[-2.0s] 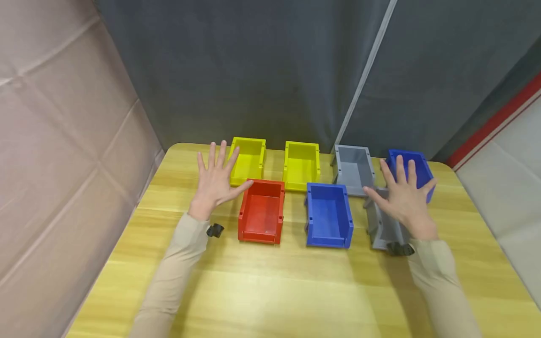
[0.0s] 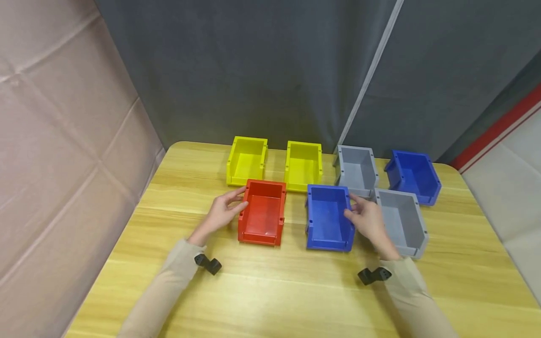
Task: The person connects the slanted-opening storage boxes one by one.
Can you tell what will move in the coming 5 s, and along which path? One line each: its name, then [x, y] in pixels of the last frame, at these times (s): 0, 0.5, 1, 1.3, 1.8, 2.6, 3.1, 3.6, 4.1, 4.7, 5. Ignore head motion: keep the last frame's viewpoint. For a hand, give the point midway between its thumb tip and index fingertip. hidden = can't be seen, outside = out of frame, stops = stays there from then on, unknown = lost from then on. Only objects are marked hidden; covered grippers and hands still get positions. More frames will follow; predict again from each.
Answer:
blue storage box: [330, 219] [322, 215] [313, 209] [310, 209] [309, 210] [306, 211] [306, 211] [305, 212] [306, 213] [303, 218] [304, 218]
right hand: [350, 204] [343, 198] [336, 193] [334, 193] [331, 193] [285, 197] [281, 194] [278, 197] [280, 196] [279, 203] [279, 203]

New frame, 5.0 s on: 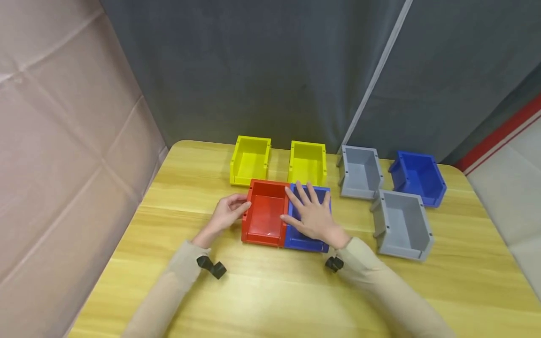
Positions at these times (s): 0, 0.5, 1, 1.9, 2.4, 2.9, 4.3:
right hand: [283, 203] [319, 185] [352, 181] [412, 189] [428, 200] [425, 207] [420, 202]

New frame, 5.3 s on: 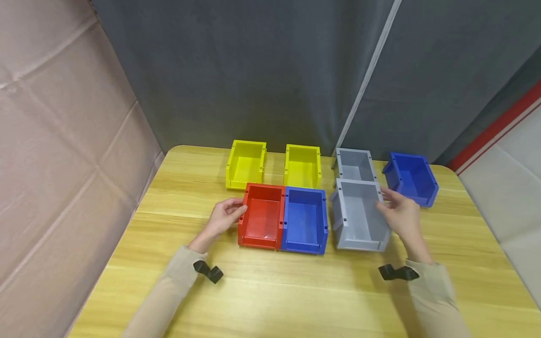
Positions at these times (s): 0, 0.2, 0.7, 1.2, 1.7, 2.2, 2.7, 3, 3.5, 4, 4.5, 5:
gray storage box: [361, 215] [357, 215] [355, 217] [355, 218] [354, 217] [354, 218] [349, 223] stops
right hand: [383, 197] [379, 196] [376, 198] [373, 194] [334, 192] [331, 196] [326, 202] [325, 205] [327, 204] [362, 185] [395, 174] [412, 167]

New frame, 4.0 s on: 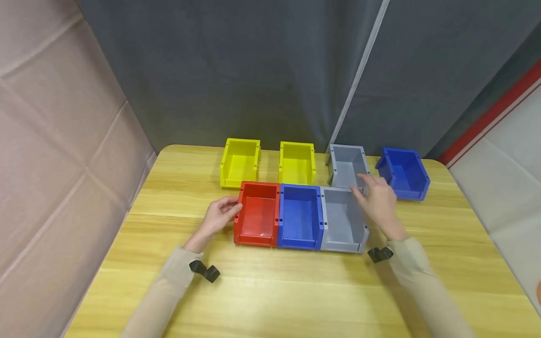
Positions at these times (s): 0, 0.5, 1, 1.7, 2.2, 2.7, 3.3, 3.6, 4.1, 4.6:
right hand: [356, 181] [388, 169] [404, 162] [421, 161] [428, 166] [428, 171] [425, 172] [426, 171] [434, 170] [431, 175]

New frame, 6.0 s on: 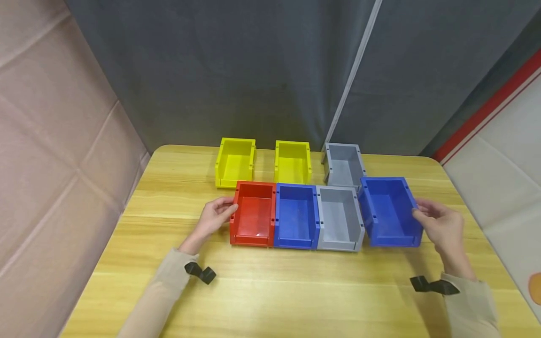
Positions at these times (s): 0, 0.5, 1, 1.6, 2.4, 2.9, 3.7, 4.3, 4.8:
blue storage box: [390, 212] [388, 215] [387, 215] [387, 215] [381, 220] stops
right hand: [418, 207] [415, 211] [381, 194] [366, 197] [358, 204] [371, 182] [370, 150] [361, 151] [360, 155]

